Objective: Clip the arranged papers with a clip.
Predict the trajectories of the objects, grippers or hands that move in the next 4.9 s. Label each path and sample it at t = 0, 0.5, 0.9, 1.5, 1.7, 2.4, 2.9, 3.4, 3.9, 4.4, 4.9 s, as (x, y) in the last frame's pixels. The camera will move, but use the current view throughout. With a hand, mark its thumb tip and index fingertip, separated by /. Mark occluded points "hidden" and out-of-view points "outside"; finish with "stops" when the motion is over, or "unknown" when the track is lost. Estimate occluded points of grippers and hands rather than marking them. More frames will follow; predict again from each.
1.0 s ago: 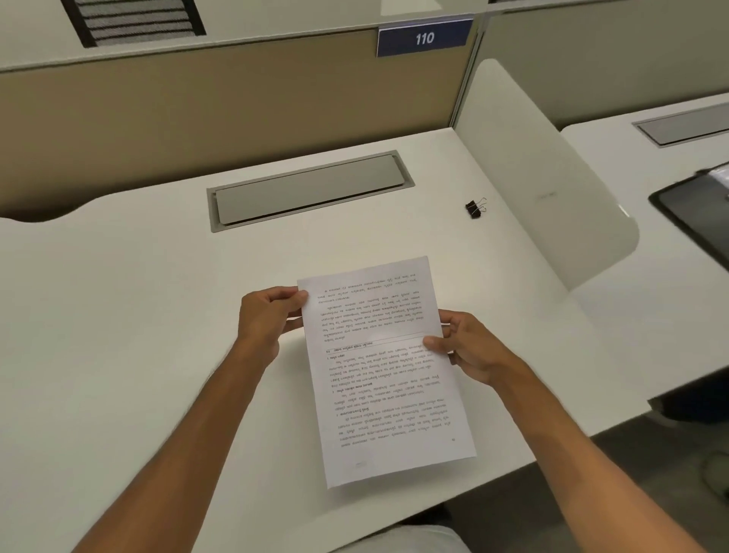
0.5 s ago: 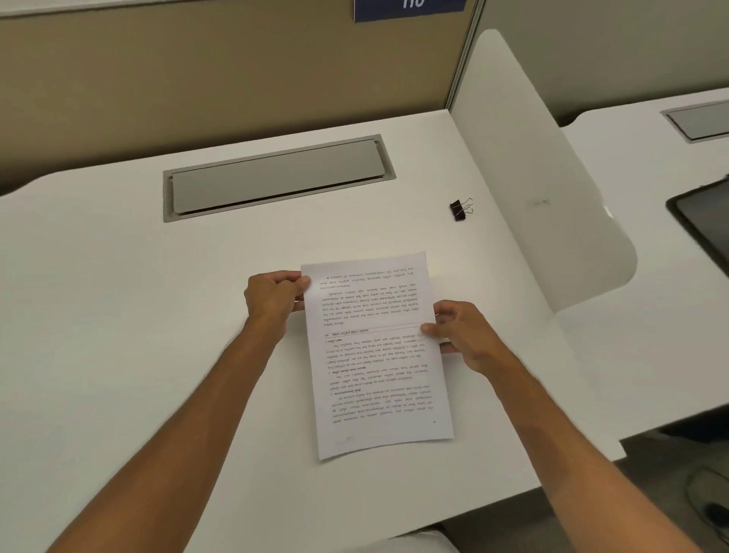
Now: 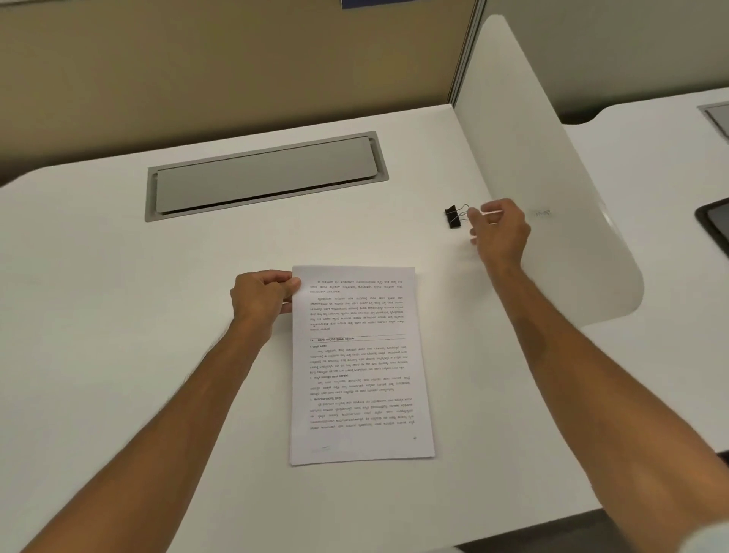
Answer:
stack of printed white papers: (359, 358) (360, 357) (360, 356) (359, 357) (358, 356) (357, 359) (356, 356) (367, 341) (416, 281) (441, 249) (443, 250)
black binder clip: (453, 217) (453, 217) (392, 225) (329, 259) (321, 263) (308, 268) (297, 267) (296, 252) (344, 204) (385, 179) (388, 183)
left hand: (297, 283)/(291, 278) (298, 282)/(295, 278) (298, 282)/(296, 277) (300, 279)/(296, 274) (302, 279)/(297, 274) (299, 281)/(293, 280) (286, 284)/(281, 279) (289, 326)/(295, 323) (348, 289)/(346, 283) (388, 251)/(385, 246) (394, 252)/(389, 250)
right hand: (471, 212)/(480, 217) (458, 210)/(466, 212) (401, 223)/(408, 206) (338, 251)/(331, 236) (327, 255)/(320, 239) (309, 267)/(305, 225) (407, 316)/(407, 302) (418, 329)/(412, 315) (475, 263)/(467, 253) (497, 234)/(496, 221) (501, 239)/(496, 236)

